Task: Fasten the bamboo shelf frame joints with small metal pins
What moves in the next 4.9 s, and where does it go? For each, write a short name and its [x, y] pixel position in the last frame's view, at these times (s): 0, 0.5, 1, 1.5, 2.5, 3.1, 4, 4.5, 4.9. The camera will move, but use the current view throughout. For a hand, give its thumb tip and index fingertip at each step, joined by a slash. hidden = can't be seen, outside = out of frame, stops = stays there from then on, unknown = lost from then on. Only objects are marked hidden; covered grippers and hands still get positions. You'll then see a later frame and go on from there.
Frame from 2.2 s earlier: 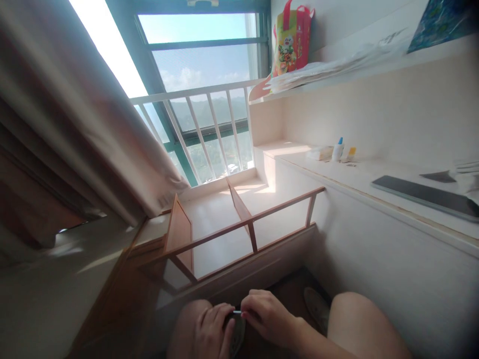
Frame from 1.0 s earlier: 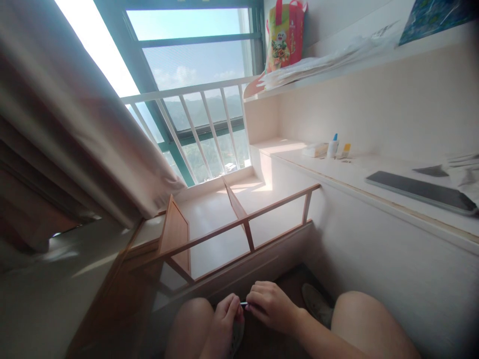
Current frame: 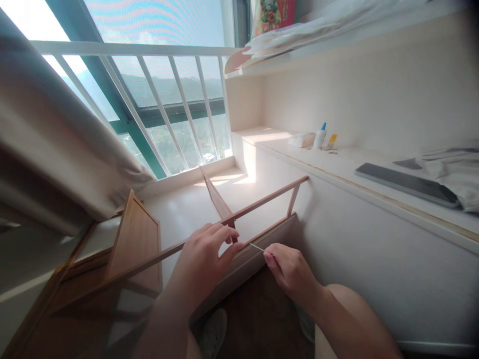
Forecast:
small screwdriver with thin metal shaft: [263, 250] [245, 233] [244, 230] [243, 230] [241, 229] [241, 233] [243, 231] stops
left hand: [242, 245]/[238, 242] [230, 221]/[235, 211] [228, 220]/[236, 215] stops
right hand: [267, 255]/[268, 266] [247, 237]/[254, 250] [244, 234]/[252, 246] [243, 234]/[251, 247] [243, 228]/[247, 252] [242, 234]/[247, 255] [243, 234]/[252, 247] stops

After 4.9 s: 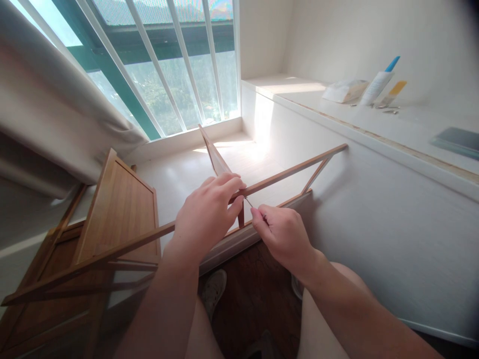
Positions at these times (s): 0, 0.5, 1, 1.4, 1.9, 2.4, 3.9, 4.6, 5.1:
right hand: [255, 213]/[267, 230] [254, 210]/[261, 238] [257, 211]/[259, 240] [259, 214]/[260, 236] [258, 215]/[265, 231] [256, 219]/[267, 240] [262, 214]/[260, 239] [256, 216]/[266, 233] [255, 217]/[265, 236]

